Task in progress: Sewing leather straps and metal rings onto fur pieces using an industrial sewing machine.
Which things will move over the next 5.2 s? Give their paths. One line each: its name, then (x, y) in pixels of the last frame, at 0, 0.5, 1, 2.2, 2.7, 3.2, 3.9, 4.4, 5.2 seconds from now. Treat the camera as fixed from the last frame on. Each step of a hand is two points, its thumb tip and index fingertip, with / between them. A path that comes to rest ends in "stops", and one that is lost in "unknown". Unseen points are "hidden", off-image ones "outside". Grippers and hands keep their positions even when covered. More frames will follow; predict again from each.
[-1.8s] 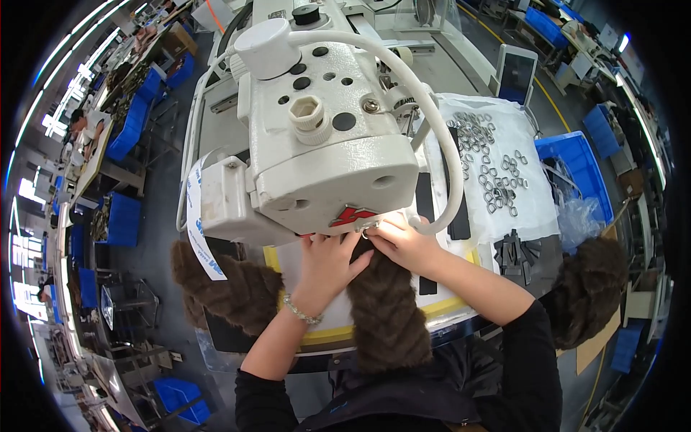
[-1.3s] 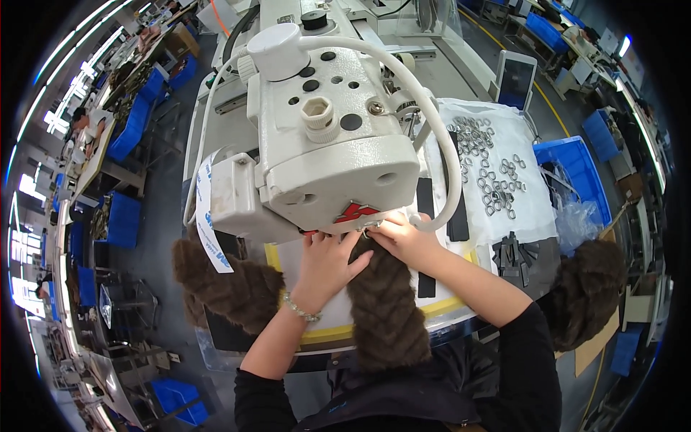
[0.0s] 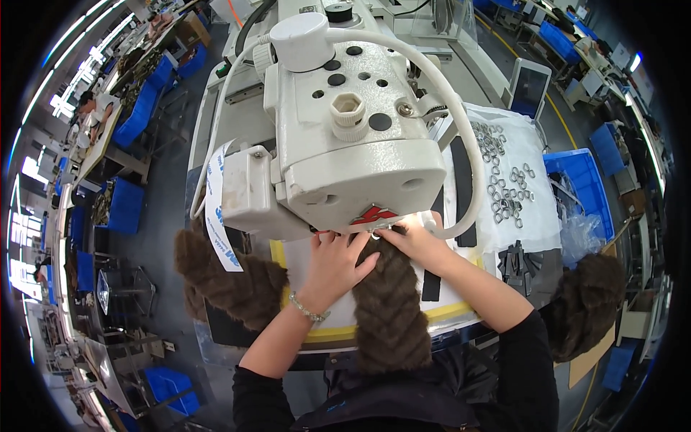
brown fur piece with ring and strap: (390, 306) (390, 308) (390, 308) (389, 307) (393, 307) (389, 301) (390, 303) (388, 299) (399, 329)
left hand: (373, 256)/(365, 234) (374, 252)/(365, 232) (369, 253)/(366, 231) (368, 255)/(368, 230) (366, 253)/(369, 230) (360, 254)/(357, 218) (362, 267)/(357, 239) (346, 315)/(331, 275) (398, 354)/(383, 322)
right hand: (378, 232)/(382, 227) (395, 261)/(380, 233) (390, 263)/(380, 229) (388, 263)/(379, 228) (388, 258)/(381, 226) (383, 253)/(378, 223) (388, 263)/(381, 228) (445, 329)/(429, 286) (403, 341)/(395, 323)

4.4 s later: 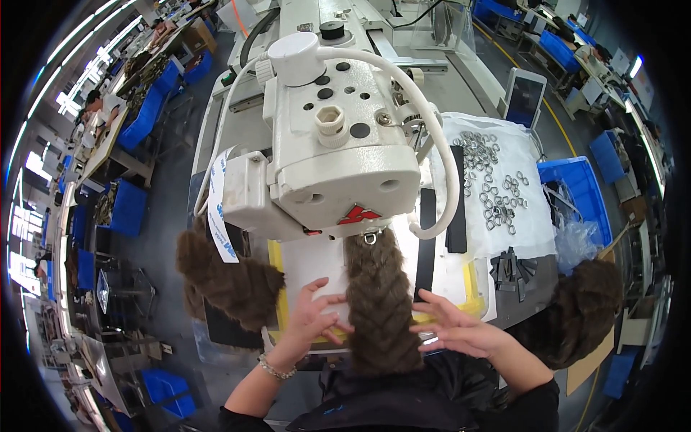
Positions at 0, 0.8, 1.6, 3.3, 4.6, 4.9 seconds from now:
brown fur piece with ring and strap: (380, 302) (391, 331) (395, 351) (396, 350) (533, 332) (618, 298)
left hand: (339, 316)/(326, 279) (389, 355)/(375, 324) (387, 330)/(369, 293) (390, 336)/(342, 280) (343, 317)/(306, 274) (367, 311)/(354, 273)
right hand: (436, 332)/(422, 290) (395, 343)/(387, 326) (402, 324)/(405, 328) (399, 353)/(406, 341) (567, 341)/(584, 295) (650, 276)/(652, 265)

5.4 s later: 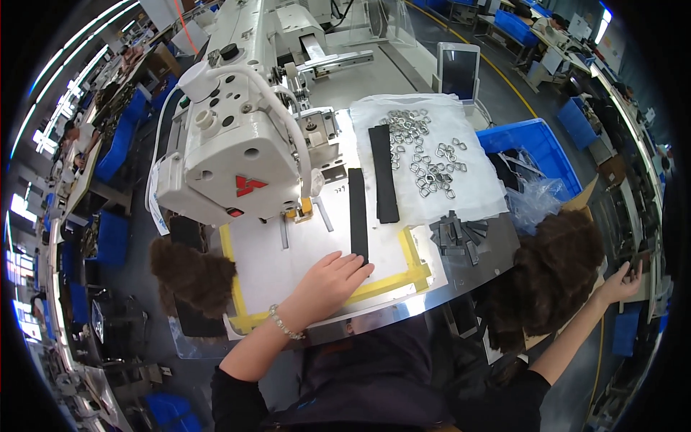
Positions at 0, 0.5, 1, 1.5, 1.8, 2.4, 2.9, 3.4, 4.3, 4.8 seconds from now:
black leather strap: hidden hidden hidden hidden hidden hidden hidden hidden (362, 233) (365, 247)
black leather strap: (358, 216) (353, 202) (345, 205) (339, 213) (339, 214) (336, 215) (340, 215) (346, 207) (317, 222) (326, 213)
left hand: (354, 281)/(368, 266) (349, 253)/(362, 233) (332, 246)/(326, 219) (339, 257)/(335, 223) (335, 255)/(336, 226) (335, 257)/(337, 231) (346, 250)/(343, 235) (341, 243)/(338, 239) (354, 287)/(363, 281) (349, 295)/(359, 286)
right hand: (629, 261)/(638, 260) (417, 265)/(409, 241) (345, 238)/(338, 229) (350, 252)/(350, 246) (351, 254)/(350, 248) (347, 253)/(349, 249) (355, 255)/(352, 237) (358, 242)/(342, 224) (352, 192)/(358, 188) (370, 189)/(362, 172)

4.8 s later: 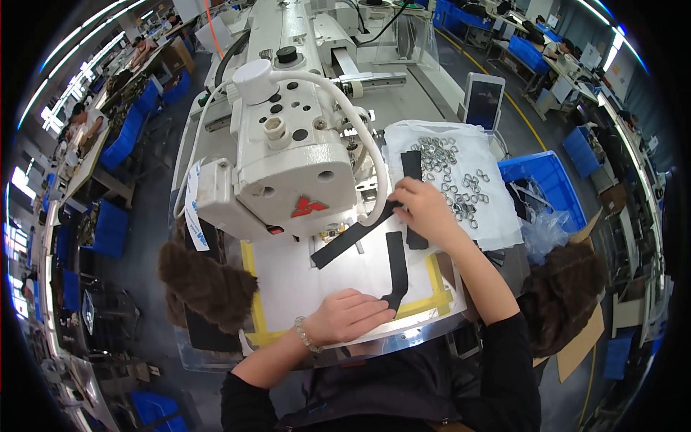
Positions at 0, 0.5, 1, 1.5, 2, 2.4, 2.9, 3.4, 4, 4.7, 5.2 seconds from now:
black leather strap: (397, 272) (386, 283) (354, 272) (361, 266) (353, 254) (336, 239) (356, 244) (340, 243) (339, 242) hidden hidden
black leather strap: (352, 234) (376, 247) (395, 236) (389, 249) stops
left hand: (378, 319)/(390, 311) (346, 309)/(361, 303) (335, 274)/(344, 271) (345, 305)/(366, 298) (343, 305)/(364, 296) (331, 277)/(345, 269) (351, 288)/(357, 279) (351, 281)/(350, 260) (353, 282)/(344, 247) (357, 283)/(344, 245) (349, 287)/(339, 249)
right hand: (397, 213)/(391, 196) (371, 259)/(378, 253) (367, 294)/(353, 238) (364, 241)/(365, 238) (358, 232)/(351, 225) (351, 226)/(345, 214) (376, 225)/(367, 215) (371, 226)/(366, 218) (374, 227)/(368, 219) (374, 235)/(373, 218) (374, 238)/(374, 222)

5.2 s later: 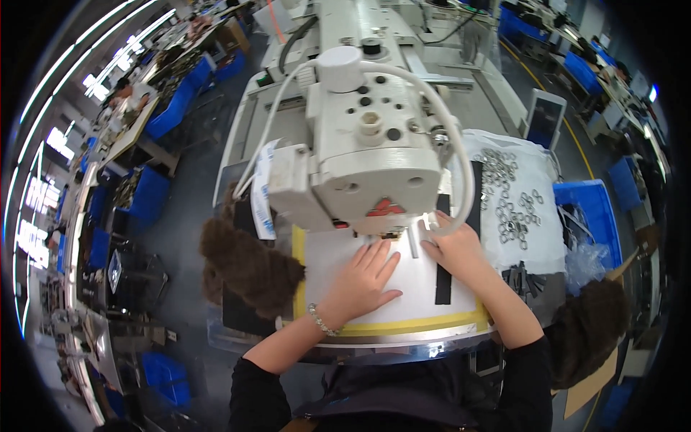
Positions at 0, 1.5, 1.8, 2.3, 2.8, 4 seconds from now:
brown fur piece: (248, 267) (390, 322) (390, 322) (390, 322) (398, 307) (396, 307)
left hand: (394, 290)/(391, 251) (363, 329)/(386, 318) (367, 329)/(382, 320) (374, 304)/(387, 281) (381, 273)/(390, 258) (364, 261)/(371, 248)
right hand: (426, 244)/(428, 229) (426, 344)/(402, 335) (416, 318)/(385, 280) (406, 306)/(393, 285) (411, 276)/(404, 262) (413, 258)/(408, 247)

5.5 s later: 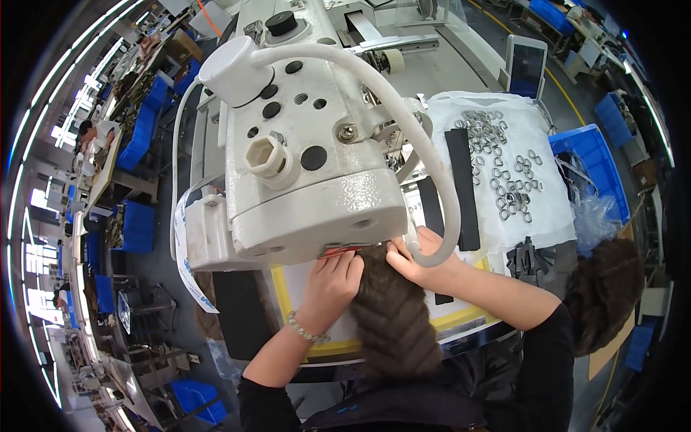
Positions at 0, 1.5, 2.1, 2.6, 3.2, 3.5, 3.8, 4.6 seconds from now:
metal ring: hidden (500, 171) (499, 166) (403, 318) (387, 307) stops
left hand: (354, 269)/(354, 262) (381, 301)/(388, 287) (396, 310)/(401, 298) (399, 328)/(398, 319) (382, 310)/(382, 303) stops
right hand: (402, 256)/(404, 255) (499, 177)/(497, 162) (493, 179)/(494, 172) (409, 323)/(408, 319) (539, 256)/(542, 243) (546, 252)/(548, 244) (535, 260)/(540, 253) (528, 278)/(533, 270)

